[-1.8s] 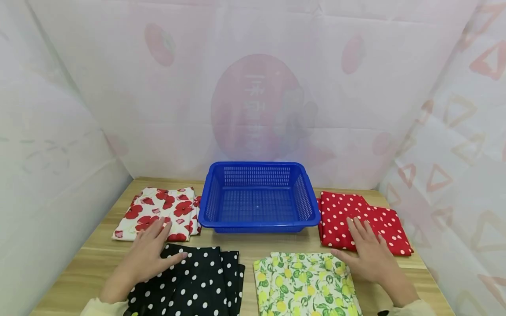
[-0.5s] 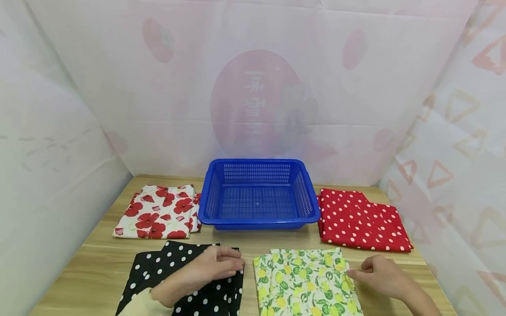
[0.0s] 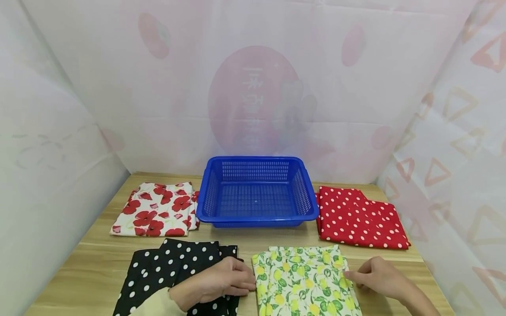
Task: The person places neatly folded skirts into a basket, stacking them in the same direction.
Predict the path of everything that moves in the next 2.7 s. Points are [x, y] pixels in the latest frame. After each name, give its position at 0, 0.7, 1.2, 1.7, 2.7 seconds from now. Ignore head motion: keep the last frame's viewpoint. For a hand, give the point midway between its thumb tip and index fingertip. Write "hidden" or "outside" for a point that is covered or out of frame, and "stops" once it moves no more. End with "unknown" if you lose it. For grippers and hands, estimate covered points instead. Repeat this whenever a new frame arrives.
lemon-print folded skirt: [304, 282] [305, 282] [305, 281] [302, 283] [291, 268]
left hand: [249, 278] [260, 286] [264, 285] [260, 281] [239, 253]
right hand: [340, 275] [338, 285] [332, 282] [327, 277] [321, 252]

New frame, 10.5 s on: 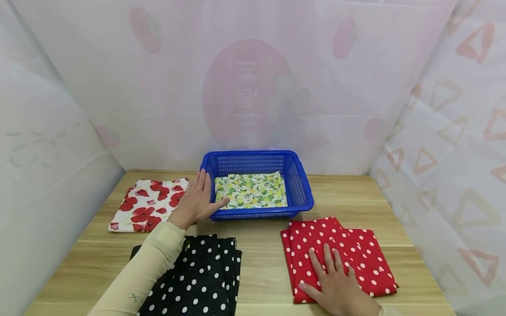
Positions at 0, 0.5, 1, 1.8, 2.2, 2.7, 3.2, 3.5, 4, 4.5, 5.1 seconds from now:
red polka-dot folded skirt: [338, 261] [324, 260] [324, 261] [324, 261] [324, 260] [325, 260] [325, 260] [326, 261] [324, 268] [320, 271] [306, 222]
right hand: [299, 271] [286, 272] [311, 246] [355, 245] [354, 250] [352, 252] [348, 252] [348, 254] [348, 258] [347, 257] [336, 208]

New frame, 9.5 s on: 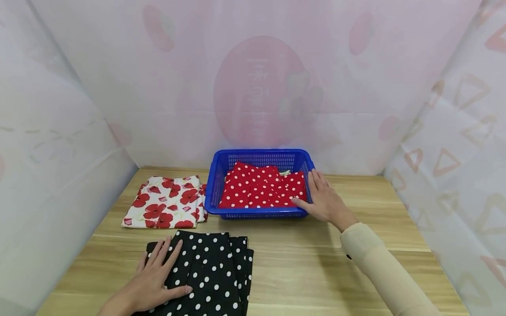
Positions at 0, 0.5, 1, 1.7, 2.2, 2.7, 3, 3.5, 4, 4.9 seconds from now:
black polka-dot folded skirt: [197, 273] [220, 273] [256, 272] [274, 271] [274, 271] [274, 271] [275, 271] [274, 270] [274, 272] [278, 278]
left hand: [182, 262] [204, 260] [240, 258] [256, 248] [226, 239] [222, 243] [224, 252] [229, 254] [228, 256] [223, 259]

